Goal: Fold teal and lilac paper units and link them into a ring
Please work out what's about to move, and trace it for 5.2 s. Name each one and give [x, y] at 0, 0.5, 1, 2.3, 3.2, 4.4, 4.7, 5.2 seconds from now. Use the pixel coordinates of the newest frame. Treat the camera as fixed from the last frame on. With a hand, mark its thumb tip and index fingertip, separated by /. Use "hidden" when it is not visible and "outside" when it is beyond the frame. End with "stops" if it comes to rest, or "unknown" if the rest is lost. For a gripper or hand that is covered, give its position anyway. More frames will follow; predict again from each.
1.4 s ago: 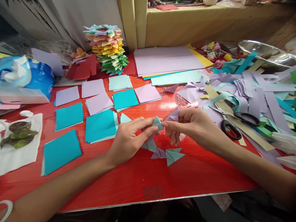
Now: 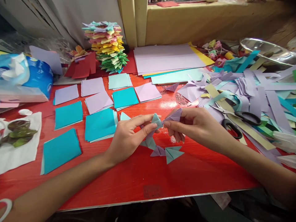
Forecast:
teal and lilac origami chain: [152, 144] [152, 143] [154, 145] [153, 145] [150, 148] [144, 148] [149, 152] [151, 171]
folded lilac paper unit: [175, 116] [173, 114] [171, 116] [169, 116] [166, 119] [161, 125] [169, 127] [179, 148]
left hand: [157, 125]/[159, 121] [156, 124]/[157, 117] [158, 127]/[160, 119] [159, 125]/[160, 119] [154, 120]/[153, 126] [158, 125]/[156, 130] [163, 132]/[158, 133] [168, 152]/[167, 149]
right hand: [165, 123]/[171, 134] [167, 118]/[179, 132] [165, 118]/[178, 131] [162, 119]/[172, 132] [159, 123]/[166, 134] [159, 121]/[166, 136] [171, 100]/[169, 107] [122, 125]/[115, 118]

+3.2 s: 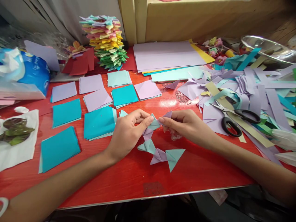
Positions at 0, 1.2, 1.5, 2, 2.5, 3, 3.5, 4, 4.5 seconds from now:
teal and lilac origami chain: [150, 146] [145, 146] [149, 150] [151, 168] [158, 144] [158, 137] [160, 138] [161, 140] [163, 136]
folded lilac paper unit: [166, 117] [161, 122] [169, 125] [180, 146] [158, 111] [150, 108] [152, 109] [154, 115] [153, 118]
folded pale teal paper unit: [123, 113] [123, 113] [123, 113] [123, 117] [163, 97] [161, 113] [160, 108] [174, 99] [182, 109]
left hand: [155, 118]/[153, 123] [159, 123]/[156, 128] [164, 129]/[158, 130] [169, 150]/[168, 146] [159, 122]/[155, 120] [155, 115]/[152, 113] [158, 118]/[156, 117] [156, 120]/[156, 117] [154, 122]/[156, 118]
right hand: [159, 121]/[166, 132] [160, 119]/[167, 134] [172, 97]/[170, 105] [121, 123]/[114, 116] [162, 99]/[157, 98] [164, 123]/[152, 116] [161, 110]/[161, 119] [170, 105]/[167, 109] [173, 115]/[167, 116]

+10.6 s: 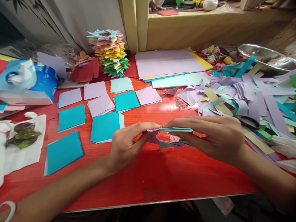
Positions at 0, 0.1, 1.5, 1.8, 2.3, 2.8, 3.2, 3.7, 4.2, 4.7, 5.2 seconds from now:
folded pale teal paper unit: [178, 129] [178, 130] [178, 136] [178, 130] [178, 130] [177, 129] stops
right hand: [176, 126]/[169, 128] [176, 126]/[168, 129] [178, 129]/[165, 136] [175, 128]/[165, 131] [174, 128]/[165, 130] [175, 128]/[166, 130] [175, 128]/[166, 131] [174, 127]/[166, 131] [175, 128]/[168, 131] [175, 127]/[168, 131] [172, 129]/[165, 129]

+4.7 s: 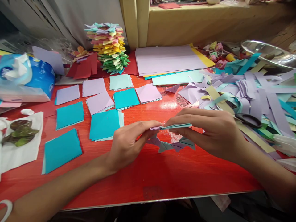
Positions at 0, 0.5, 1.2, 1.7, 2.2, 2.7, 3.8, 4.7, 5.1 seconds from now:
teal and lilac origami chain: [165, 147] [165, 147] [164, 147] [162, 145] [163, 146] [164, 147] [164, 150] [162, 158] [162, 159]
folded lilac paper unit: [155, 128] [156, 128] [156, 130] [156, 133] [157, 141] [158, 142] [159, 143] [157, 127] [155, 125]
folded pale teal paper unit: [178, 126] [179, 125] [177, 128] [180, 133] [179, 143] [181, 146] [180, 144] [169, 124] [166, 122]
left hand: [155, 130]/[163, 126] [155, 131]/[163, 127] [153, 131]/[162, 127] [151, 134]/[156, 130] [153, 140]/[159, 140] [153, 141]/[165, 140] [154, 141]/[166, 141] [160, 132]/[161, 114] [160, 128]/[160, 116]
right hand: [176, 125]/[169, 129] [173, 127]/[166, 127] [173, 127]/[165, 128] [177, 129]/[167, 134] [181, 135]/[166, 140] [180, 136]/[164, 142] [173, 144]/[167, 141] [167, 125]/[164, 128] [163, 125]/[163, 131]

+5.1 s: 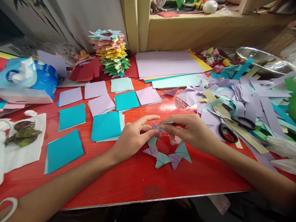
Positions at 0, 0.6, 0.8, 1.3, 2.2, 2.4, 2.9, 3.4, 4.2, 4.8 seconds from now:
teal and lilac origami chain: [162, 159] [160, 157] [161, 159] [159, 155] [162, 146] [163, 146] [166, 144] [167, 142] [168, 143] [169, 145]
folded lilac paper unit: [155, 126] [150, 124] [149, 124] [147, 122] [144, 121] [144, 121] [142, 119] hidden hidden hidden
folded pale teal paper unit: [165, 124] [161, 123] [160, 123] [159, 120] [154, 116] [155, 117] [152, 116] [153, 119] [154, 121] [155, 120]
folded lilac paper unit: [172, 92] [172, 92] [172, 92] [169, 96] [165, 110] [165, 110] [171, 110] [175, 114] stops
left hand: [160, 129]/[160, 118] [160, 127]/[158, 130] [158, 127]/[156, 131] [157, 124]/[154, 128] [154, 121]/[151, 120] [156, 122]/[151, 121] [155, 121]/[152, 119] [154, 122]/[152, 120] [154, 124]/[153, 122] [156, 126]/[155, 122]
right hand: [163, 127]/[163, 132] [173, 107]/[170, 109] [174, 100]/[178, 86] [171, 96]/[173, 98] [168, 105]/[162, 108] [167, 111]/[162, 98] [169, 114]/[166, 107] [173, 117]/[167, 117] [170, 117]/[166, 116] [168, 120]/[167, 118]

